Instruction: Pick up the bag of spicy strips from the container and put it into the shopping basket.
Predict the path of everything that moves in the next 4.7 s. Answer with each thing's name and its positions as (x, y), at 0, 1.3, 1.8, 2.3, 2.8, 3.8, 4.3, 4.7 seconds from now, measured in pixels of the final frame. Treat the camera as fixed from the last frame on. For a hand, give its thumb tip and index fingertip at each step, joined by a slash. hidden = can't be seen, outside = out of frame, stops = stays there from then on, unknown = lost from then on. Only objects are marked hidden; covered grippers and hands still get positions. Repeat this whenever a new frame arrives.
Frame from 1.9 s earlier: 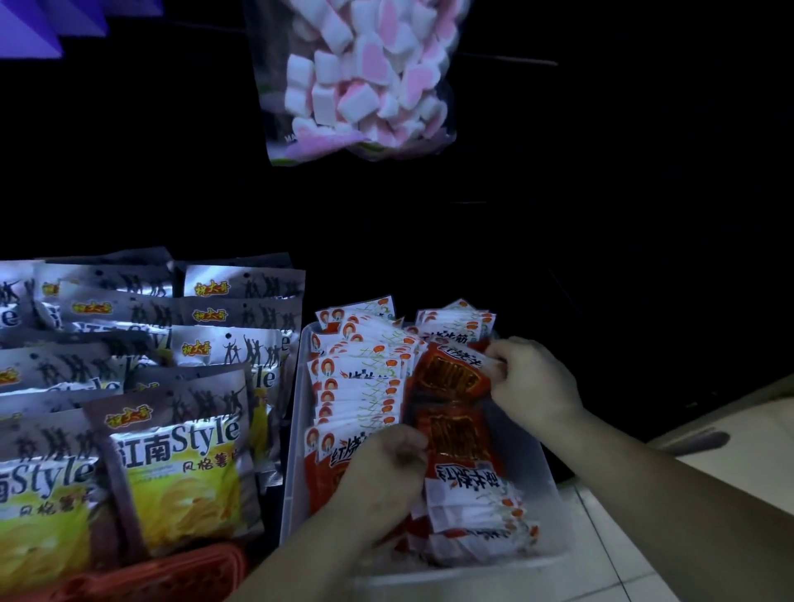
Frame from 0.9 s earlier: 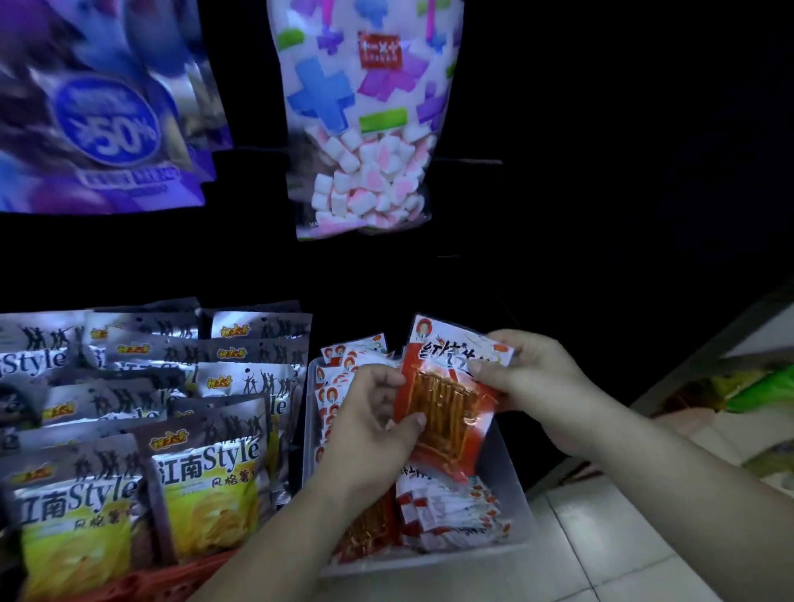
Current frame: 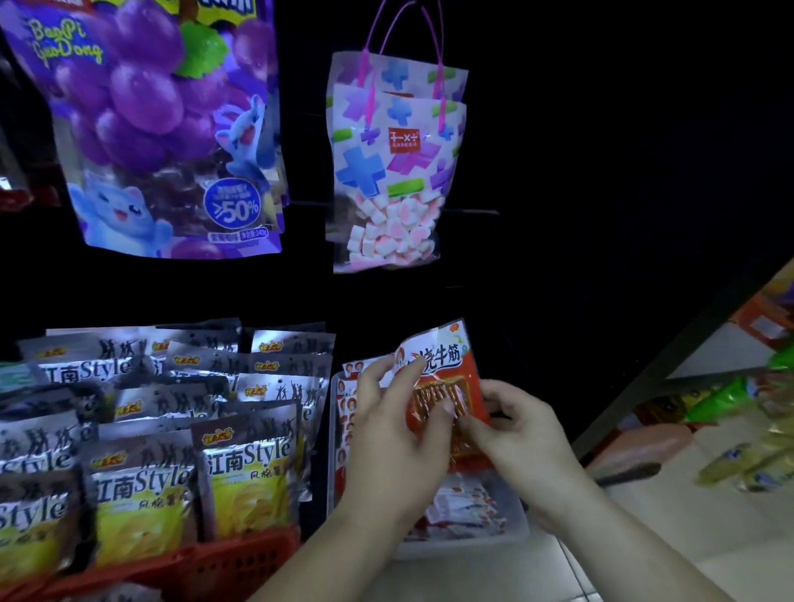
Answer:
red and white spicy strips packet: (442, 395) (448, 394) (473, 435) (444, 412) (443, 464) hidden hidden hidden
red and white spicy strips packet: hidden hidden hidden (441, 377) (443, 409) (452, 395) (453, 408) (461, 398)
left hand: (453, 404)/(428, 356) (439, 423)/(405, 357) (471, 444)/(468, 412) (408, 440)/(420, 434) (408, 442)/(420, 425) (437, 401)/(415, 349) (438, 412)/(411, 351) (467, 422)/(453, 363)
right hand: (460, 416)/(454, 389) (471, 410)/(479, 365) (489, 416)/(482, 383) (461, 397)/(456, 403) (461, 404)/(455, 390) (478, 389)/(498, 348) (465, 421)/(487, 354) (478, 404)/(489, 347)

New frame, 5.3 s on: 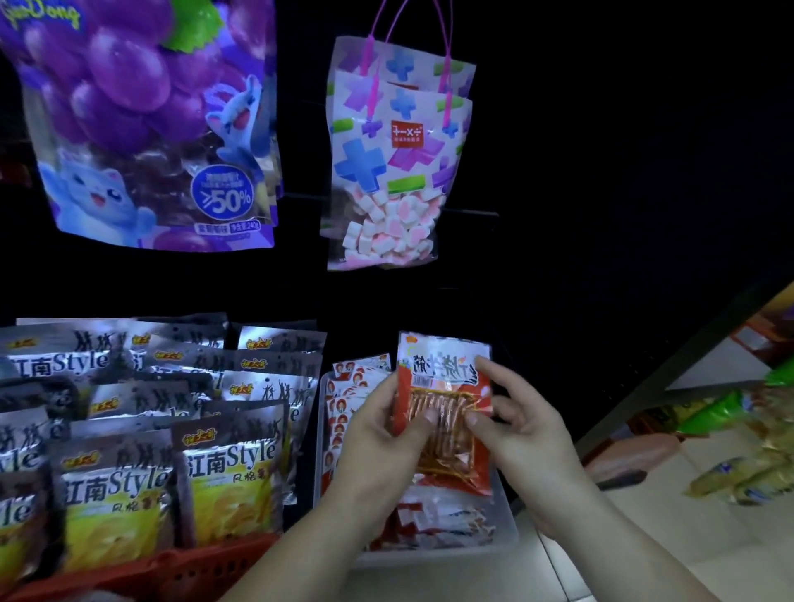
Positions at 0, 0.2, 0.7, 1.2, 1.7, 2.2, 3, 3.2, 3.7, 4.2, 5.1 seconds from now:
red and white spicy strips packet: (443, 412) (452, 418) (449, 412) (483, 429) (459, 427) (428, 443) (431, 446) (431, 446) (431, 446) hidden hidden
red and white spicy strips packet: hidden hidden hidden hidden hidden (428, 400) (454, 394) (459, 398) (442, 383) (456, 429) (446, 397)
left hand: (437, 407)/(421, 362) (445, 431)/(416, 354) (439, 441)/(427, 364) (468, 465)/(470, 449) (424, 426)/(432, 392) (399, 449)/(406, 427) (407, 445)/(409, 417) (408, 434)/(410, 410) (402, 422)/(405, 402) (431, 405)/(423, 361) (428, 434)/(432, 394)
right hand: (472, 414)/(477, 361) (476, 416)/(480, 361) (468, 451)/(462, 386) (494, 419)/(494, 376) (475, 399)/(468, 389) (456, 467)/(438, 461) (483, 387)/(468, 381) (488, 380)/(474, 379) (474, 380)/(454, 348) (475, 381)/(486, 346) (460, 448)/(466, 370)

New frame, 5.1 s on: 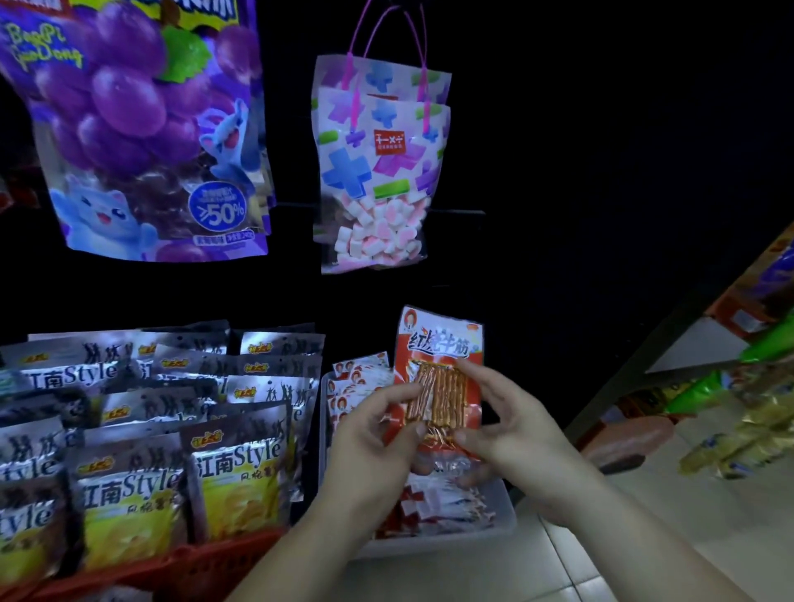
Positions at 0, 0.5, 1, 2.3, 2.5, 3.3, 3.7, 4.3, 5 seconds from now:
red and white spicy strips packet: (435, 387) (424, 391) (423, 403) (453, 423) (454, 414) (426, 436) (426, 436) hidden hidden
red and white spicy strips packet: hidden hidden hidden (423, 389) (423, 389) (422, 387) (438, 380) (440, 388) (417, 399)
left hand: (421, 423)/(422, 385) (429, 406)/(418, 358) (432, 403)/(427, 365) (449, 500)/(455, 504) (423, 463)/(434, 461) (391, 431)/(399, 407) (408, 404)/(401, 390) (431, 429)/(386, 352) (419, 431)/(402, 371)
right hand: (452, 435)/(455, 361) (462, 440)/(437, 370) (441, 430)/(421, 360) (457, 391)/(474, 371) (463, 387)/(451, 380) (440, 368)/(437, 367) (454, 369)/(447, 371) (462, 412)/(465, 354) (446, 433)/(438, 369)

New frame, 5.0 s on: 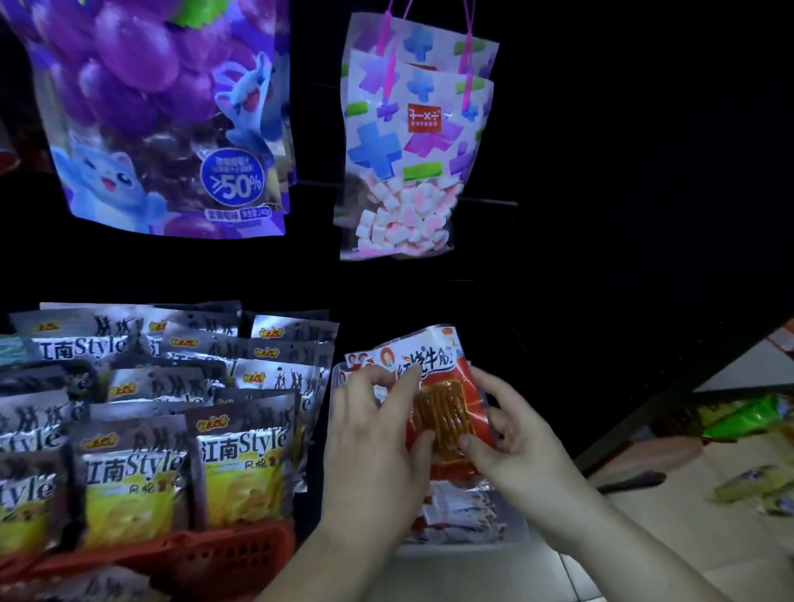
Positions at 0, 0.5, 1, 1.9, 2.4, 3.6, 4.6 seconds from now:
red and white spicy strips packet: (438, 403) (444, 442) (464, 464) (485, 414) (439, 430) (451, 453) hidden
red and white spicy strips packet: hidden hidden hidden (440, 387) (440, 387) (469, 391) (431, 400)
left hand: (436, 436)/(422, 371) (422, 413)/(415, 364) (444, 448)/(441, 383) (456, 494)/(475, 494) (415, 425)/(422, 402) (444, 405)/(434, 389) (448, 416)/(413, 351)
right hand: (466, 441)/(462, 371) (464, 412)/(471, 365) (474, 435)/(474, 398) (493, 412)/(492, 386) (454, 459)/(444, 444) (484, 352)/(488, 322) (449, 428)/(460, 348)

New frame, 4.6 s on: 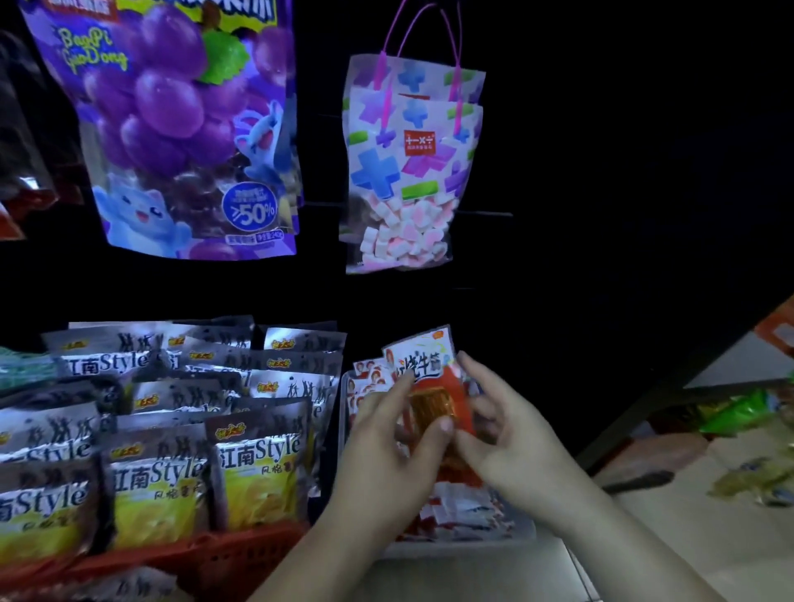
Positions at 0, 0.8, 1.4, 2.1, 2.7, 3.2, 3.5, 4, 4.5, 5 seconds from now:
red and white spicy strips packet: (433, 403) (441, 415) (452, 418) (450, 439) (450, 439) hidden hidden hidden hidden hidden
red and white spicy strips packet: hidden hidden hidden (443, 392) (457, 376) (467, 395) (448, 420) (425, 402) (434, 434) (434, 450)
left hand: (448, 417)/(415, 359) (433, 455)/(401, 375) (443, 509)/(457, 507) (408, 428)/(419, 409) (413, 426)/(424, 400) (441, 413)/(420, 337) (435, 450)/(390, 363) (406, 437)/(397, 364) (418, 428)/(419, 384) (398, 438)/(404, 391)
right hand: (451, 430)/(458, 355) (452, 423)/(450, 365) (460, 402)/(462, 376) (446, 406)/(448, 397) (480, 362)/(467, 348) (483, 356)/(519, 300) (464, 440)/(500, 365) (450, 440)/(468, 353) (441, 425)/(456, 361) (447, 421)/(453, 380)

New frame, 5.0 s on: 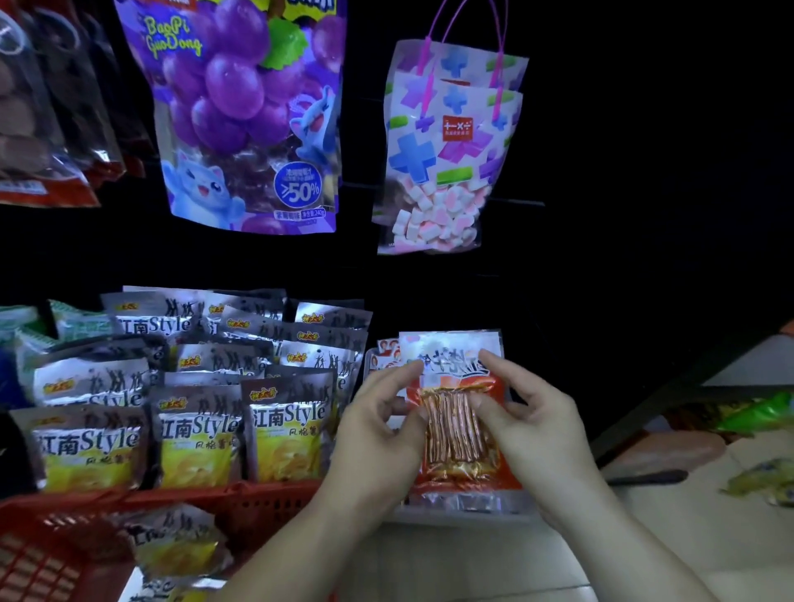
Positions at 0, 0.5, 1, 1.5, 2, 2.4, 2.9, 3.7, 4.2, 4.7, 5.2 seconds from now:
red and white spicy strips packet: (455, 416) (476, 415) (497, 363) (463, 409) (466, 409) (466, 409) hidden hidden hidden hidden hidden
red and white spicy strips packet: hidden hidden hidden (467, 367) (464, 369) (482, 345) (481, 377) (443, 381) (453, 401) (483, 384) (470, 387)
left hand: (422, 405)/(430, 362) (440, 444)/(444, 420) (413, 430)/(428, 419) (433, 403)/(444, 391) (417, 412)/(430, 394) (447, 380)/(447, 347) (467, 402)/(442, 321) (447, 379)/(445, 344) (434, 370)/(441, 379) (467, 438)/(464, 374) (453, 416)/(456, 381)
right hand: (468, 393)/(477, 355) (509, 390)/(514, 349) (513, 348)/(511, 355) (475, 421)/(461, 409) (484, 358)/(476, 357) (501, 335)/(498, 332) (493, 395)/(506, 333) (467, 407)/(470, 352) (478, 394)/(481, 348) (485, 447)/(483, 362) (480, 455)/(462, 381)

